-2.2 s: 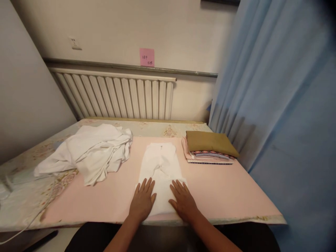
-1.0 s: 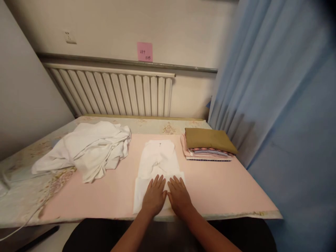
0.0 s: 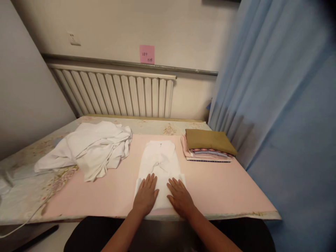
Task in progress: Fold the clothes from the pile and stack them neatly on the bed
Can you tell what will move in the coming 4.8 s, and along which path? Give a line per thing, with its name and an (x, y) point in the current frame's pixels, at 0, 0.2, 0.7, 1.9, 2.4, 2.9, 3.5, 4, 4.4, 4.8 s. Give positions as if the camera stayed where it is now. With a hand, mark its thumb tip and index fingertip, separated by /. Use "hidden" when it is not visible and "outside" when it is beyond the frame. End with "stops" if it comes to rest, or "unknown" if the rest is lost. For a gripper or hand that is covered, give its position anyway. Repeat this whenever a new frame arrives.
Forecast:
left hand: (156, 189)/(157, 177) (155, 184)/(152, 173) stops

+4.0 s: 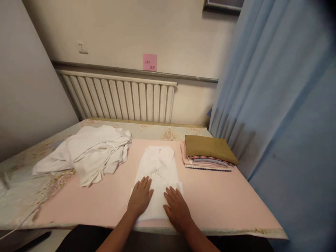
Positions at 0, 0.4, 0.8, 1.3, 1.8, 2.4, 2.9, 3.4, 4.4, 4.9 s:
white folded shirt: (158, 181) (158, 181) (158, 181) (158, 181) (158, 181) (158, 181) (157, 180) (162, 205) (164, 191) (164, 191)
right hand: (166, 205)/(163, 194) (166, 205)/(164, 194) (166, 205)/(164, 193) (166, 205)/(163, 194) (166, 205)/(163, 194) (172, 219)/(167, 202) (181, 206)/(174, 200) (191, 211)/(189, 212) (181, 172)/(182, 176) (189, 194)/(189, 190)

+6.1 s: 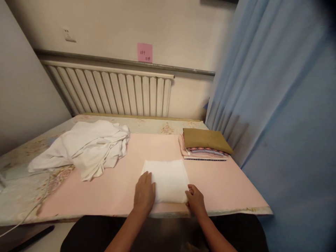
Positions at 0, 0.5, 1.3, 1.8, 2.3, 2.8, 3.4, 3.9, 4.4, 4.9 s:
left hand: (152, 182)/(151, 174) (167, 180)/(167, 171) (166, 181)/(167, 171) (164, 180)/(167, 170) (157, 179)/(157, 169) (155, 178)/(154, 168) (155, 178)/(154, 168) (155, 170)/(152, 162) (164, 171)/(162, 162) (152, 172)/(151, 164)
right hand: (188, 190)/(186, 187) (188, 190)/(187, 186) (170, 178)/(166, 170) (167, 178)/(164, 171) (172, 175)/(171, 167) (173, 174)/(173, 167) (169, 173)/(169, 165) (172, 173)/(173, 165) stops

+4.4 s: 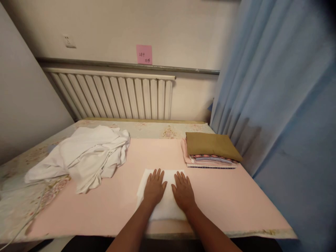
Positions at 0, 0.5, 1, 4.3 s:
white folded shirt: (165, 193) (165, 193) (165, 193) (211, 140)
left hand: (165, 182)/(164, 172) (152, 183)/(151, 173) (152, 183)/(150, 174) (202, 134)/(199, 132)
right hand: (174, 184)/(174, 175) (174, 185)/(175, 176) (158, 187)/(159, 176) unknown

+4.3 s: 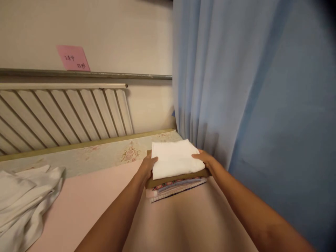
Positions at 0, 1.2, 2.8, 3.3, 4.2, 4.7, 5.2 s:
white pleated garment: hidden hidden hidden hidden (92, 206) (91, 222) outside
left hand: (161, 157)/(159, 153) (152, 176)/(149, 172) unknown

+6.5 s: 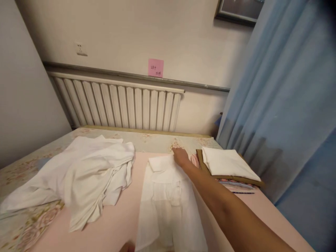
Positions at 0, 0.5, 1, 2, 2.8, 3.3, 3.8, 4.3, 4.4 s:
white pleated garment: (169, 203) (170, 199) (173, 204) (179, 215) (181, 217) (182, 220) (181, 218) (179, 217) (178, 216)
right hand: (172, 154)/(173, 150) (201, 203)/(198, 204) (210, 231)/(206, 229) outside outside outside outside (225, 240)/(219, 233) (222, 241)/(217, 234)

